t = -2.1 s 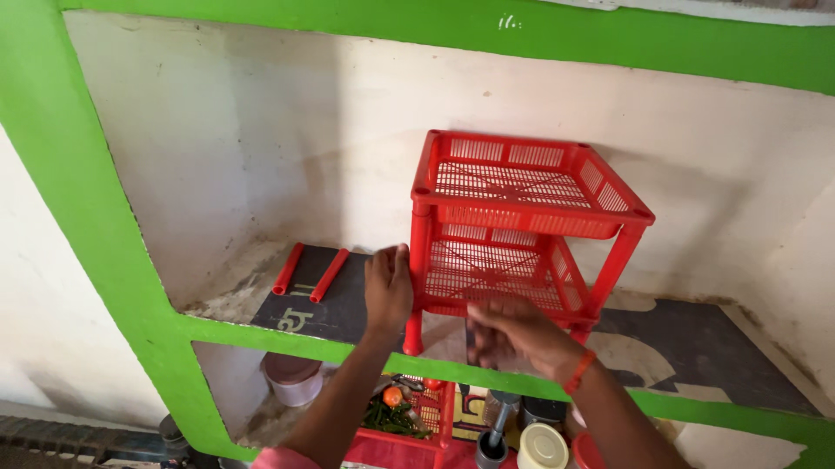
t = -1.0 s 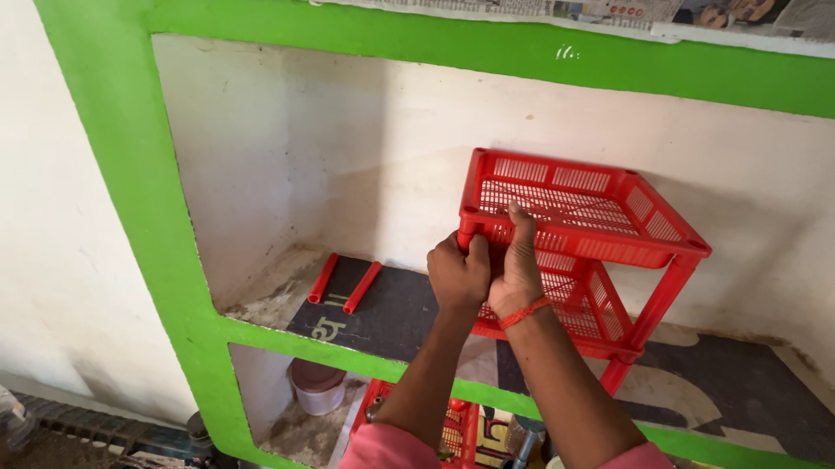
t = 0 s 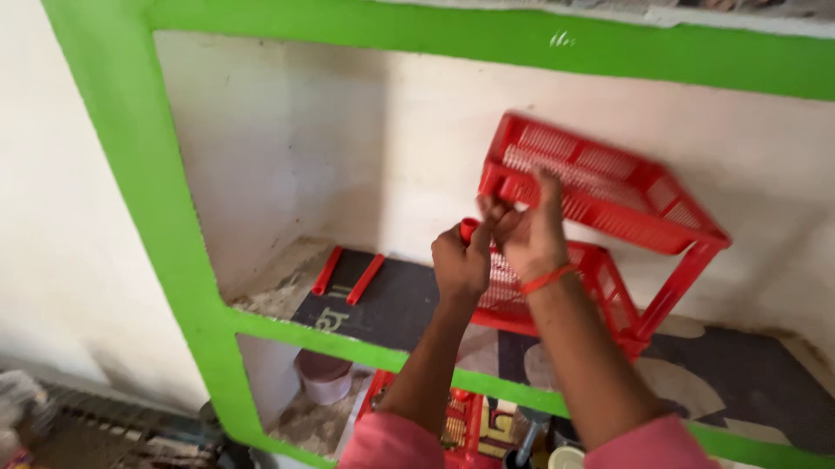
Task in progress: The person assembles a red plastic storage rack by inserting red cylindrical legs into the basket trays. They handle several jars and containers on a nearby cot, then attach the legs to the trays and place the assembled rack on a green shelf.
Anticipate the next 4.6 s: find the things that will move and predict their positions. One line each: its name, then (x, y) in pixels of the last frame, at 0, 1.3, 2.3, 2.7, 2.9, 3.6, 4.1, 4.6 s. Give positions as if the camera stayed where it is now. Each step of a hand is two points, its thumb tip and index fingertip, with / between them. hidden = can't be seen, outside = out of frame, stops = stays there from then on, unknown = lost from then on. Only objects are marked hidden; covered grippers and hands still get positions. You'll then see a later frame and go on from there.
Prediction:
red plastic basket tray: (594, 185) (579, 197) stops
red plastic basket tray with legs: (555, 293) (553, 287) (543, 289) (541, 282) (535, 279) (531, 285) (553, 294) (553, 294)
red cylindrical leg: (466, 254) (465, 252) (408, 265) (340, 255) (337, 245) (358, 263) (368, 268) (368, 268)
red cylindrical leg: (673, 292) (673, 292) (673, 292) (673, 292) (673, 292) (673, 292) (673, 292) (695, 295)
left hand: (481, 226)/(479, 247) (483, 229)/(479, 248) (428, 262)/(418, 274) (346, 237)/(345, 233) (342, 237)/(339, 232) (354, 263)/(358, 250) (466, 261)/(475, 245) (644, 301)/(648, 289)
right hand: (537, 166)/(502, 180) (472, 327)/(491, 312) (470, 330)/(483, 316) (466, 325)/(478, 310) (465, 324)/(475, 305) (465, 327)/(477, 308) (490, 296)/(488, 271) (687, 285)/(697, 280)

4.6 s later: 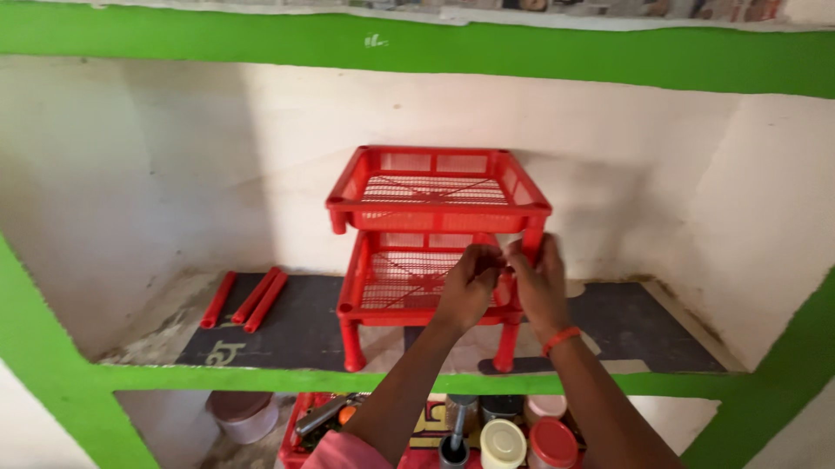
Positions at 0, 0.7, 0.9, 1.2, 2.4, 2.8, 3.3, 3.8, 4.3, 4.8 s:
red plastic basket tray: (436, 190) (390, 243) (403, 197) (434, 174) (438, 186) (440, 188) (444, 176) (426, 161) (425, 235) (433, 247)
red plastic basket tray with legs: (424, 280) (425, 276) (428, 279) (430, 276) (429, 307) stops
red cylindrical leg: (528, 254) (526, 253) (528, 245) (547, 244) (542, 219) (543, 243) (546, 227) (560, 257) (612, 238) (601, 237)
left hand: (491, 268)/(495, 256) (514, 305)/(496, 310) (519, 308)/(495, 307) (514, 308)/(496, 309) (521, 177)/(478, 207) (525, 185)/(473, 206) (528, 179)/(478, 197) (499, 158)/(448, 177) (526, 279)/(494, 267) (540, 299)/(498, 296)
right hand: (512, 247)/(522, 240) (507, 246)/(528, 261) (511, 229)/(524, 248) (528, 224)/(543, 245) (515, 213)/(527, 227) (511, 241)/(532, 251) (521, 215)/(535, 228) (537, 250)/(564, 261) (595, 212)/(615, 235) (581, 211)/(604, 236)

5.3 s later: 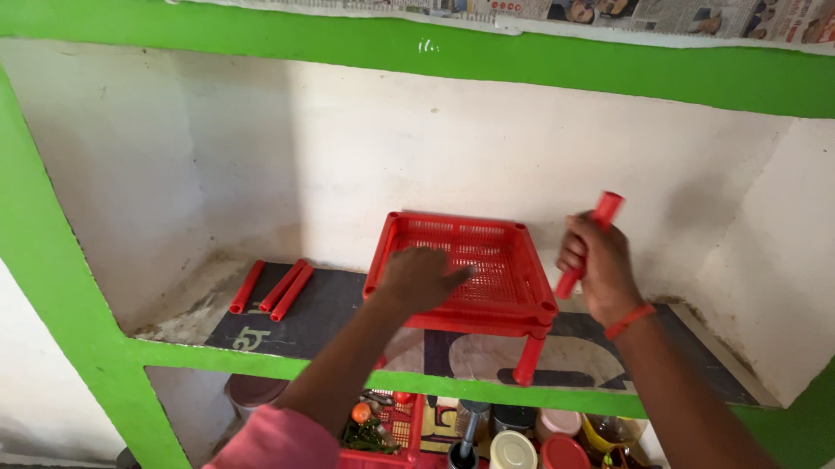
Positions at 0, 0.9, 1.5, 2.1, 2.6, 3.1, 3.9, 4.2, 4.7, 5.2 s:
red plastic basket tray: (463, 267) (463, 267) (463, 267) (463, 267) (463, 267) (463, 267) (444, 262) (436, 255) (433, 248) (425, 249)
red plastic basket tray with legs: (459, 324) (459, 324) (459, 324) (459, 324) (459, 324) (459, 324) (433, 315) (427, 305) (426, 296) (418, 301)
red cylindrical leg: (247, 287) (253, 282) (255, 280) (317, 213) (355, 233) (410, 263) stops
red cylindrical leg: (292, 293) (292, 293) (284, 283) (332, 212) (389, 228) (482, 254) stops
red cylindrical leg: (283, 285) (283, 285) (274, 276) (322, 210) (369, 226) (475, 262) stops
red cylindrical leg: (588, 245) hidden hidden hidden hidden hidden (380, 245) stops
red cylindrical leg: (528, 360) (528, 360) (528, 360) (528, 360) (528, 360) (528, 360) (523, 355) (520, 343) (514, 321) (511, 336)
left hand: (476, 267)/(445, 261) (267, 281)/(249, 271) (286, 302)/(270, 272) (340, 228)/(328, 209) (431, 248)/(390, 221) (517, 289)/(500, 277) (529, 337)/(511, 300) (523, 321)/(496, 283) (512, 305)/(487, 263) (508, 311)/(481, 274)
right hand: (567, 221)/(581, 236) (394, 251)/(399, 239) (361, 244)/(365, 238) (416, 242)/(419, 236) (510, 242)/(507, 238) (558, 293)/(548, 290) (500, 335)/(504, 345) (498, 333)/(503, 339) (492, 312)/(497, 320) (489, 333)/(499, 333)

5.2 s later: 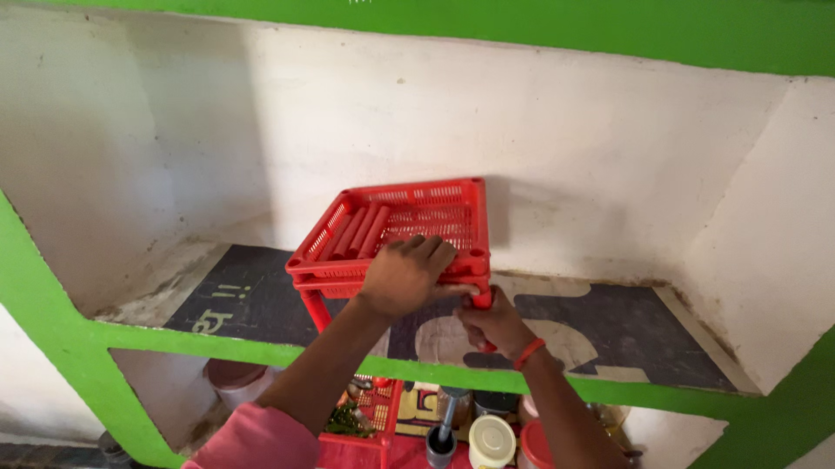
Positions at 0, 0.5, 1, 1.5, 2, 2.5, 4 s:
red plastic basket tray: (395, 231) (378, 222) (368, 220) (362, 219) (365, 216) (375, 220) (417, 249)
red plastic basket tray with legs: (385, 284) (370, 276) (358, 273) (352, 267) (355, 264) (365, 272) (404, 301)
red cylindrical leg: (484, 317) (463, 284) (462, 287) (447, 271) (453, 286) (483, 284) (383, 231)
left hand: (470, 291)/(442, 254) (445, 268)/(409, 234) (433, 260)/(400, 226) (424, 253)/(387, 226) (430, 250)/(394, 226) (440, 260)/(406, 238) (469, 320)/(458, 278)
right hand: (460, 314)/(471, 314) (441, 275)/(447, 267) (439, 290)/(449, 285) (424, 273)/(431, 276) (431, 285)/(440, 286) (476, 270)/(480, 271) (488, 255)/(486, 266)

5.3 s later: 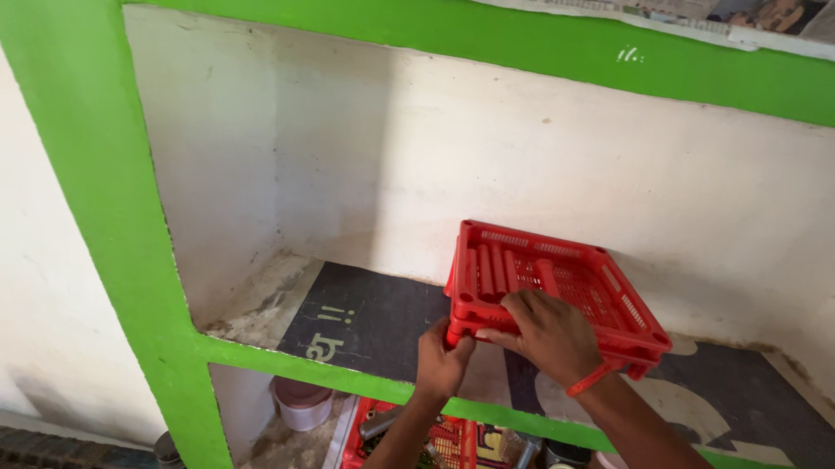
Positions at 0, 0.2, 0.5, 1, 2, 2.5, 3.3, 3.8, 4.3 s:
red plastic basket tray: (548, 287) (548, 287) (548, 288) (547, 286) (565, 284) (564, 284) (553, 287) (536, 259) (522, 275)
red plastic basket tray with legs: (548, 341) (549, 346) (549, 345) (550, 346) (562, 346) (559, 345) (543, 347) (527, 323) (492, 339)
red cylindrical leg: (450, 349) (453, 354) (448, 359) (453, 353) (484, 246) (447, 312) stops
left hand: (469, 336)/(470, 329) (478, 345)/(476, 347) (473, 360)/(461, 353) (474, 339)/(464, 342) (460, 265)/(462, 252) (480, 247)/(456, 235) (488, 300)/(508, 298) (470, 283)/(471, 283) (441, 280)/(449, 290)
right hand: (482, 339)/(514, 304) (484, 340)/(517, 310) (482, 338)/(517, 307) (482, 345)/(517, 317) (491, 344)/(522, 314) (488, 345)/(518, 311) (527, 354)/(526, 328) (518, 423)/(519, 378) (531, 388)/(533, 352)

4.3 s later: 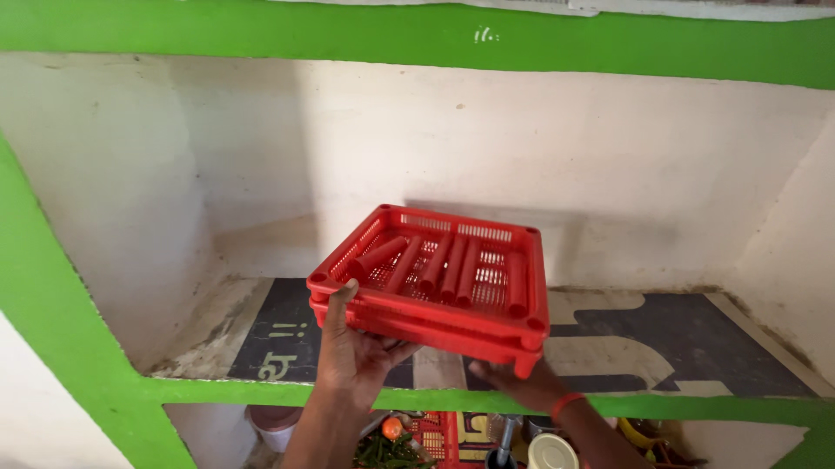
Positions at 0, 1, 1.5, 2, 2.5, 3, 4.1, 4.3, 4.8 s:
red plastic basket tray: (437, 267) (404, 278) (381, 295) (351, 290) (347, 288) stops
red plastic basket tray with legs: (428, 332) (418, 342) (390, 355) (350, 349) (340, 347) (336, 350) stops
red cylindrical leg: hidden (499, 348) (472, 348) (439, 341) (434, 344) (440, 359) (433, 351) (442, 362) (436, 365)
left hand: (350, 287)/(375, 292) (310, 250)/(361, 262) (325, 270)/(316, 287) (440, 314)/(393, 307) (419, 301)/(384, 312) (416, 300)/(381, 315) (405, 309)/(375, 321) (406, 309)/(375, 321) (399, 308)/(370, 321)
right hand: (479, 371)/(480, 336) (473, 335)/(475, 333) (445, 332)/(448, 328) (418, 341)/(422, 335) (414, 343)/(419, 352) (413, 364)/(424, 364) (408, 357)/(417, 363) (413, 372)/(430, 372) (409, 370)/(419, 370)

